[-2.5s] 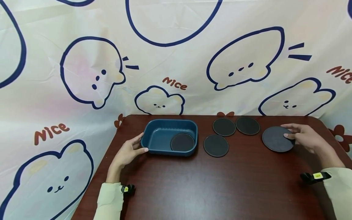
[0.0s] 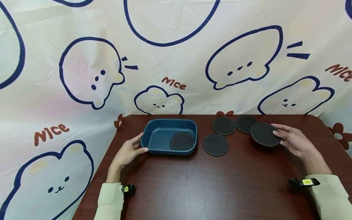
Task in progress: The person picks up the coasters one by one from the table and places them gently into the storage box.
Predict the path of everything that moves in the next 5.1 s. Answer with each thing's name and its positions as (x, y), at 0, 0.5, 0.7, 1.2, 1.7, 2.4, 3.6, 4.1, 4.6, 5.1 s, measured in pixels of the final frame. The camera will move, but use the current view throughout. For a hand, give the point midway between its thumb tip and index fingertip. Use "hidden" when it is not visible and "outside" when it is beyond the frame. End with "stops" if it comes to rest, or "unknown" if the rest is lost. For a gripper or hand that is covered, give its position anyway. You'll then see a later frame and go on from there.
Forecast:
round black coaster: (266, 134) (258, 133) (254, 132) (245, 132) (237, 132) (226, 131) (215, 131) (207, 130) (197, 132) (189, 133)
right hand: (268, 128) (261, 126) (257, 126) (248, 125) (239, 124) (229, 123) (219, 123) (211, 122) (200, 123) (192, 124)

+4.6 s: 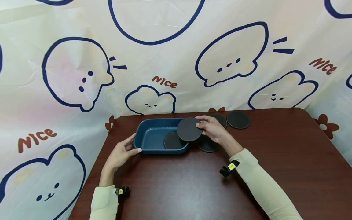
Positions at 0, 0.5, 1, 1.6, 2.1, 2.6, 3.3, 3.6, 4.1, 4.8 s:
round black coaster: (190, 130) (182, 131) (179, 132) (179, 135) (179, 137) (178, 138) stops
right hand: (192, 120) (185, 122) (181, 123) (180, 128) (179, 129) (178, 128) (205, 125) (215, 123) (228, 118) (235, 113)

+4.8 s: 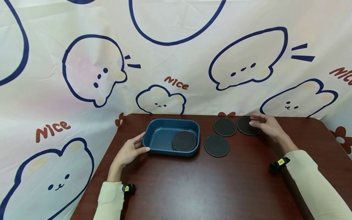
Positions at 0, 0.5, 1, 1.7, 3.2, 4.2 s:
round black coaster: (249, 126) (249, 126) (250, 127) (253, 128) (258, 133) (253, 133)
right hand: (246, 118) (247, 117) (246, 123) (254, 122) (262, 128) (258, 129)

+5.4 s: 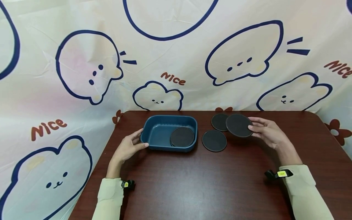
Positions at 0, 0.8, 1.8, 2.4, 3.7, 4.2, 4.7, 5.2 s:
round black coaster: (239, 125) (236, 126) (225, 125) (216, 125) (195, 129) (190, 130) (186, 130) (184, 132)
right hand: (245, 122) (241, 123) (230, 121) (221, 121) (200, 123) (194, 124) (191, 124) (188, 125)

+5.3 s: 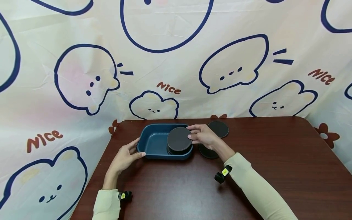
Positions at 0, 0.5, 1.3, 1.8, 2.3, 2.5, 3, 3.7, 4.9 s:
right hand: (184, 132) (182, 133) (180, 135) (186, 131) (208, 124) (214, 123) (218, 120) (215, 124) (221, 124)

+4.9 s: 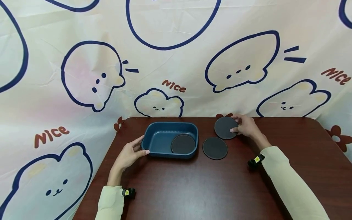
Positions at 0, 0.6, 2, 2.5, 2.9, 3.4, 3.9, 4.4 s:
round black coaster: (227, 128) (229, 129) (233, 130) (231, 130) (231, 130) (225, 129) (219, 132) (214, 133)
right hand: (227, 124) (232, 124) (238, 127) (236, 127) (235, 127) (230, 126) (224, 128) (218, 130)

